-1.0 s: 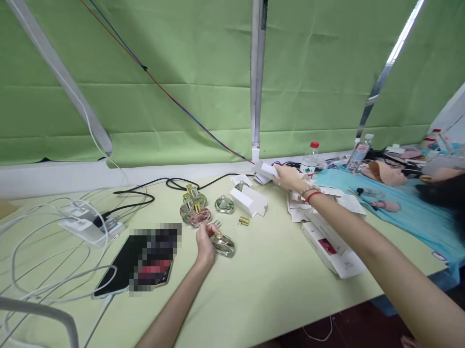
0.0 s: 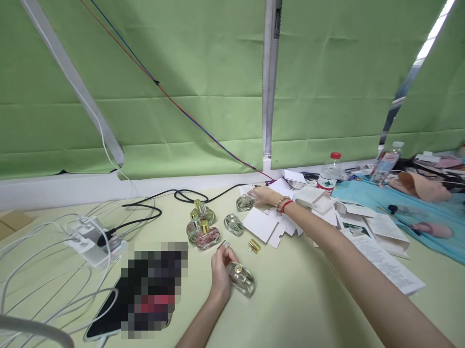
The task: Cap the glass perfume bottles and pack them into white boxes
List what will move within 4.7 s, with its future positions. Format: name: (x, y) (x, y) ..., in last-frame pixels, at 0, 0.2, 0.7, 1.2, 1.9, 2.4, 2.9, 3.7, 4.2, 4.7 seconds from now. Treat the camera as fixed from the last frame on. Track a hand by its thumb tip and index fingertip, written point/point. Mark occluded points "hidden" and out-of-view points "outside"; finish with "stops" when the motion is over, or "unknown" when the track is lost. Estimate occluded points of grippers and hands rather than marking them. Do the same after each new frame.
white perfume box with printed text: hidden hidden hidden (278, 198) (312, 160) (288, 195) stops
right hand: (254, 201)/(251, 195) (259, 196)/(258, 194) (240, 204)/(249, 191) (262, 189)/(265, 186) (314, 161)/(321, 151) (292, 195)/(298, 181) (338, 202)/(325, 196) unknown

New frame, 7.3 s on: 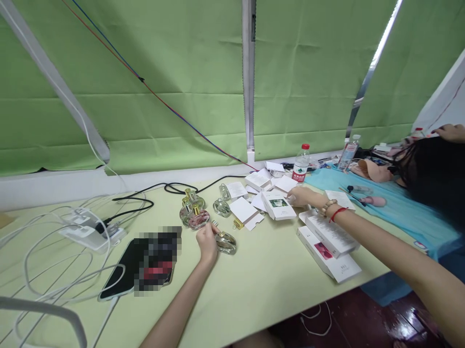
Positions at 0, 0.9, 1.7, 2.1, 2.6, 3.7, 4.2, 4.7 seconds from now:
open white perfume box with printed text: (331, 233) (331, 233) (308, 209) (302, 200) (305, 201) (302, 210) (315, 239) (313, 237)

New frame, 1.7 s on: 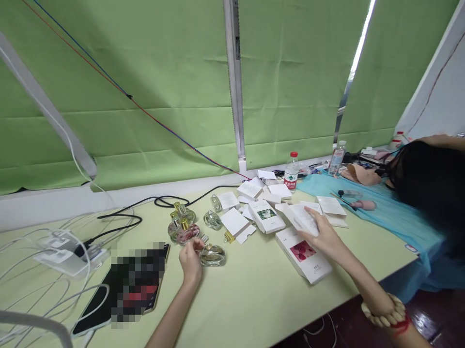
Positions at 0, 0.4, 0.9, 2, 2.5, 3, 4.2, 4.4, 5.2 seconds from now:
open white perfume box with printed text: (299, 218) (292, 211) (295, 211) (293, 221) (308, 250) (306, 247) (254, 191) stops
right hand: (299, 229)/(304, 208) (289, 228)/(303, 198) (288, 230)/(305, 202) (285, 236)/(302, 204) (310, 263)/(304, 236) (310, 262)/(306, 234) (306, 215)/(310, 201) (304, 214)/(316, 208) (295, 219)/(311, 206)

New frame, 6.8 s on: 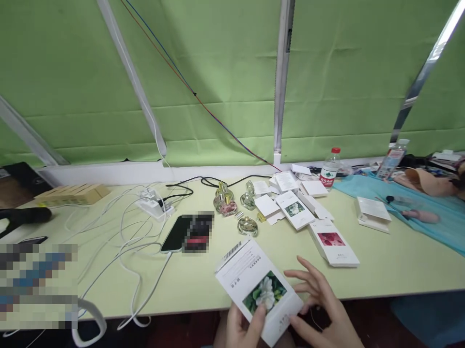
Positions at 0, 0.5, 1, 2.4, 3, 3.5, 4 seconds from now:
white box with green flower picture: (260, 292) (283, 268) (276, 238) (259, 266) (262, 248) (256, 247) (256, 249)
white box with red flower picture: (373, 213) (373, 213) (373, 213) (353, 189) (314, 193) (328, 228) (309, 240)
left hand: (258, 302)/(254, 282) (283, 291)/(267, 261) (278, 257)/(270, 234) (246, 248)/(250, 250) (259, 250)/(251, 244) (252, 249)/(247, 243) (249, 248)/(249, 244)
right hand: (291, 312)/(295, 261) (305, 273)/(303, 254) (294, 264)/(288, 230) (349, 190)/(353, 191) (330, 182)/(306, 185) (351, 219)/(314, 216) (318, 243)/(311, 230)

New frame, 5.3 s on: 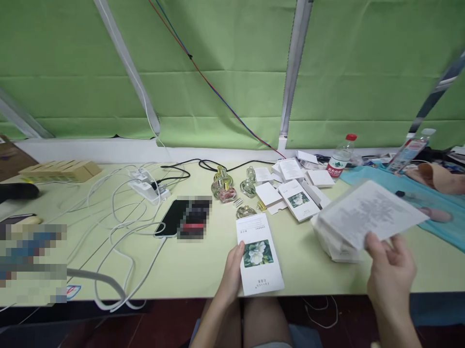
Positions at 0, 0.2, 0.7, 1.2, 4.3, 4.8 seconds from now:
white box with green flower picture: (258, 254) (259, 242) (252, 240) (255, 241) hidden hidden
white box with red flower picture: (367, 217) (405, 180) (377, 213) stops
white perfume box with open flaps: (318, 196) (318, 196) (318, 196) (318, 187) (345, 214) (345, 214)
white box with text and barcode: (307, 158) (307, 158) (307, 158) (307, 158) (310, 151) (319, 136)
left hand: (244, 240)/(254, 240) (256, 246)/(254, 239) (260, 247)/(252, 246) (264, 249)/(254, 247) unknown
right hand: (362, 233)/(375, 225) (380, 201)/(414, 194) (341, 200)/(343, 197) (320, 192)/(320, 188) (306, 155)/(310, 146) (320, 142)/(328, 131)

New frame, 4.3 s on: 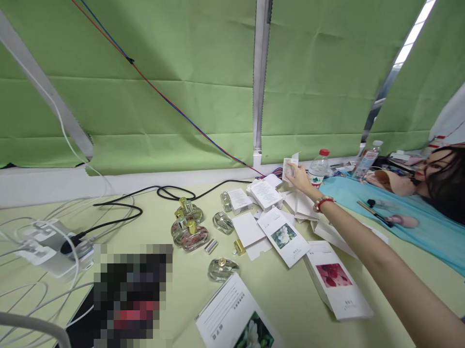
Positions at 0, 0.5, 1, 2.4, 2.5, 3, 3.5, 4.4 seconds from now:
white box with green flower picture: hidden hidden (249, 328) (245, 338) (244, 334) (216, 330) outside hidden
white box with text and barcode: (291, 169) (299, 155) (313, 168) (317, 301) (317, 318) outside (305, 302) (308, 299)
plain white folded card liner: hidden hidden hidden (275, 277) (271, 290) (238, 322) (247, 333) (275, 347)
right hand: (286, 174)/(289, 163) (301, 162)/(306, 149) (308, 189)/(326, 167) (322, 280)/(302, 277) (318, 287)/(299, 286) (296, 336)/(277, 302) (314, 284)/(301, 263) (321, 289)/(315, 267)

